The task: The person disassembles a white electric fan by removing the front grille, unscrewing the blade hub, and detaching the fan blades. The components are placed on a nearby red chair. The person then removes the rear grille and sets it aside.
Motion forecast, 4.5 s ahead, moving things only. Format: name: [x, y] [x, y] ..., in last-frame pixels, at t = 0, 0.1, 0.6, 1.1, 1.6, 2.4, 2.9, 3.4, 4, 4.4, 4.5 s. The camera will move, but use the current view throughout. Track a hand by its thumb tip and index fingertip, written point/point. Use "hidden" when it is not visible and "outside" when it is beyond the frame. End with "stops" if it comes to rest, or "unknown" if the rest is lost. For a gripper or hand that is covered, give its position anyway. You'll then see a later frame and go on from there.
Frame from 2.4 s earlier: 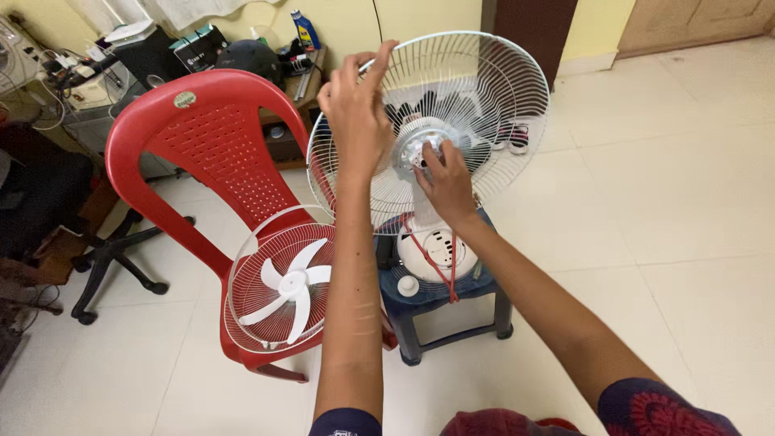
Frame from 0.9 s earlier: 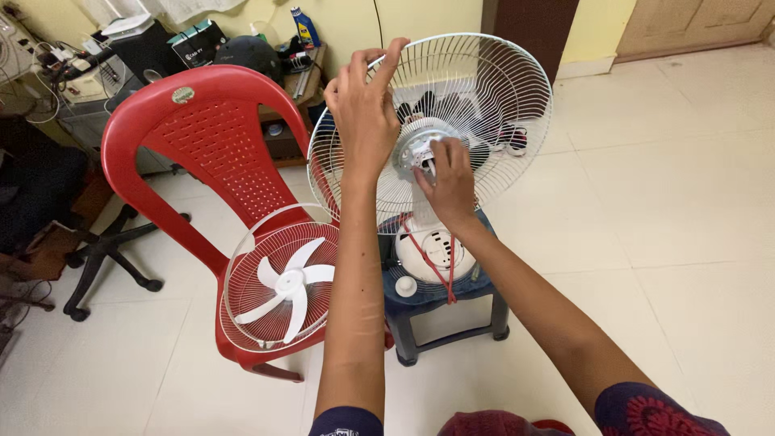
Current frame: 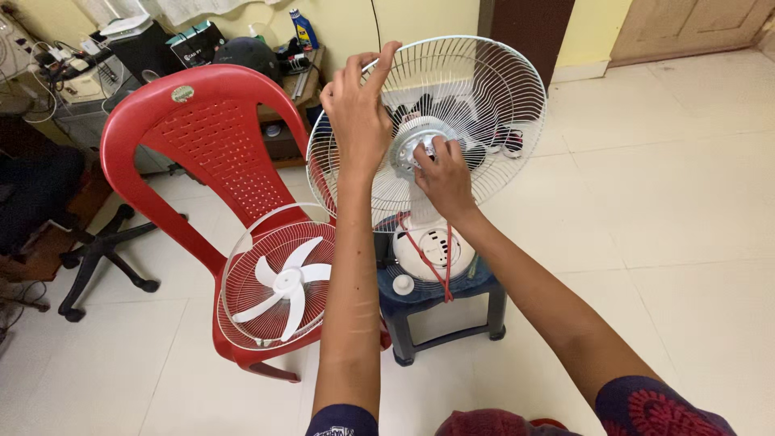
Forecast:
left hand: [370, 102]/[394, 42] [366, 103]/[392, 44] [358, 109]/[379, 53] [357, 109]/[370, 55] [338, 136]/[325, 71] [332, 143]/[319, 96] [429, 83]/[430, 34] [430, 90]/[434, 38] stops
right hand: [419, 171]/[418, 149] [424, 170]/[414, 152] [414, 174]/[434, 141] [429, 163]/[418, 143] [427, 169]/[434, 141] [416, 175]/[430, 142] [416, 167]/[435, 137] [413, 167]/[432, 140] [414, 169]/[426, 142] [419, 169]/[425, 142] [416, 168]/[432, 141]

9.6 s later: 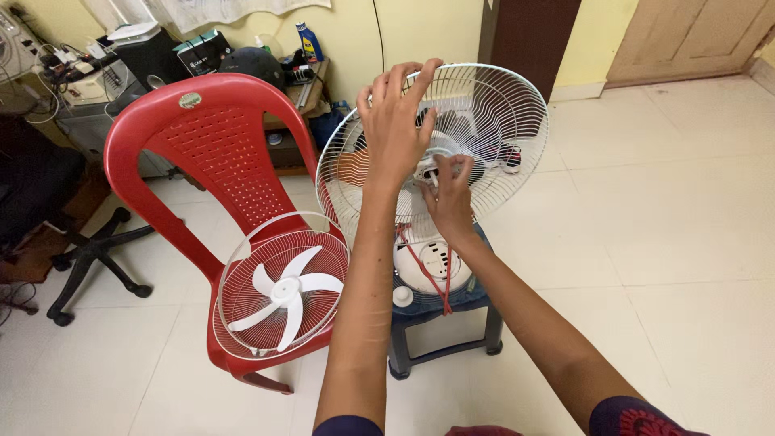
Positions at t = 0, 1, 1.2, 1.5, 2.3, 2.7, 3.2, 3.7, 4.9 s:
left hand: [434, 113]/[437, 62] [435, 111]/[438, 60] [435, 111]/[438, 60] [434, 112]/[438, 60] [434, 113]/[437, 62] [434, 112]/[436, 61] [435, 113]/[436, 62] [432, 113]/[433, 61] [344, 224]/[326, 206]
right hand: [422, 184]/[436, 153] [415, 184]/[441, 156] [416, 182]/[448, 158] [417, 184]/[444, 152] [416, 186]/[424, 160] [432, 188]/[434, 157] [419, 182]/[416, 168] [419, 182]/[442, 155] [421, 184]/[434, 158]

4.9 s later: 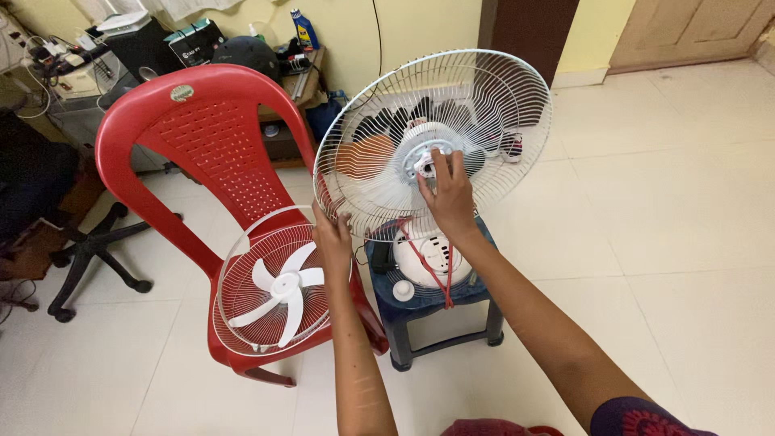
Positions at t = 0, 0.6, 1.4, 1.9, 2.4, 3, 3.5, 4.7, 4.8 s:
white star-shaped locking nut: [429, 166] [431, 166] [431, 166] [436, 162] [442, 167] [453, 209] [441, 275] [408, 296] [408, 296]
left hand: [342, 218]/[323, 199] [338, 214]/[326, 200] [338, 216]/[325, 201] [339, 216]/[327, 202] [339, 219]/[325, 202] [345, 225]/[325, 209] [385, 287]/[384, 281] [354, 264]/[347, 265] [342, 252]/[340, 250]
right hand: [420, 176]/[434, 149] [425, 181]/[431, 151] [418, 177]/[429, 151] [430, 180]/[424, 157] [428, 184]/[427, 168] [444, 225]/[467, 198] [443, 294]/[436, 264] [431, 267]/[446, 245] [459, 235]/[482, 220]

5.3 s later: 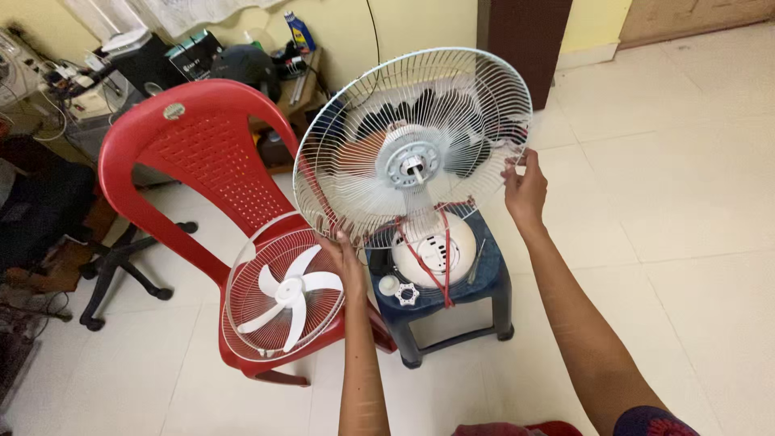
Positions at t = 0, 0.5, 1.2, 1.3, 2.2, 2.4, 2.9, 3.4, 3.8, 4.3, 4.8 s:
white wire rear fan grille: [413, 149] [414, 155] [334, 186] [296, 202] [288, 298] [287, 299] [282, 299] [289, 294] stops
left hand: [341, 233]/[315, 228] [328, 236]/[310, 223] [228, 281]/[233, 267] [196, 303]/[216, 280] [252, 366]/[247, 369] [260, 365]/[239, 373] [327, 299]/[294, 296] [392, 198]/[375, 167] [404, 157]/[403, 130] [408, 153]/[404, 134] [405, 170]/[399, 129]
right hand: [510, 165]/[520, 149] [533, 168]/[534, 165] [459, 202]/[486, 164] [414, 236]/[442, 177] [346, 301]/[351, 271] [338, 302]/[347, 267] [344, 302]/[340, 269] [444, 169]/[442, 151] [432, 138]/[419, 121] [421, 148]/[420, 127] [422, 148]/[419, 127]

